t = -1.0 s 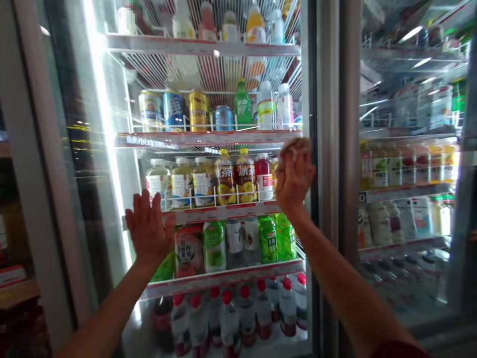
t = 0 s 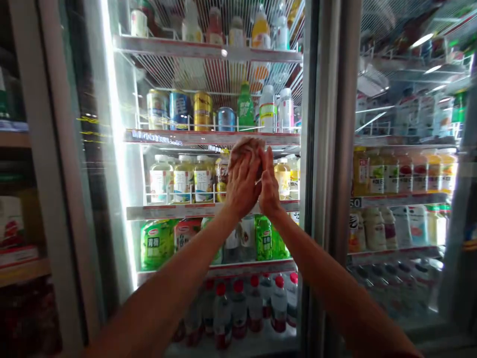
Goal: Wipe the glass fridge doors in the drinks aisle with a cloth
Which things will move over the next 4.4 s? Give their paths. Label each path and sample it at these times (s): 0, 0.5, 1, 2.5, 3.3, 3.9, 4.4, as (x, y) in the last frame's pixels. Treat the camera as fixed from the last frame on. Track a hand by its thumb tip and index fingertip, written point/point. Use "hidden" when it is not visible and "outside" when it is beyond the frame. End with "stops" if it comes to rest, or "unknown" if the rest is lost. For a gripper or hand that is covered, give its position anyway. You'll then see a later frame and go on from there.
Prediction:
brownish-white cleaning cloth: (246, 157) (253, 149) (232, 154) (243, 167) (240, 137) (269, 158) (226, 171)
left hand: (261, 177)/(260, 158) (255, 168)/(258, 152) (230, 173)/(235, 155) (229, 183)/(234, 169) (251, 167)/(256, 148) (260, 174)/(272, 160) (215, 185)/(224, 170)
right hand: (268, 172)/(274, 145) (281, 177)/(289, 154) (285, 175)/(291, 153) (281, 174)/(287, 154) (312, 182)/(319, 156) (303, 177)/(308, 155) (270, 177)/(271, 158)

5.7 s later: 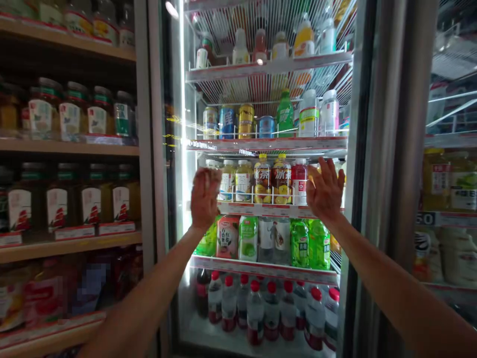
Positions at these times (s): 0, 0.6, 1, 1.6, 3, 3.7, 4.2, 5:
brownish-white cleaning cloth: (206, 180) (190, 181) (196, 203) (182, 216) (240, 234) (201, 224) (205, 217) (202, 211)
left hand: (220, 196)/(225, 183) (211, 197)/(209, 181) (211, 216)/(212, 202) (203, 227)/(199, 213) (239, 252)/(249, 246) (217, 240)/(219, 229) (218, 236)/(221, 224) (222, 228)/(226, 216)
right hand: (308, 182)/(308, 166) (306, 182)/(307, 165) (307, 188)/(308, 169) (303, 209)/(301, 191) (303, 226)/(300, 208) (299, 229)/(296, 212) stops

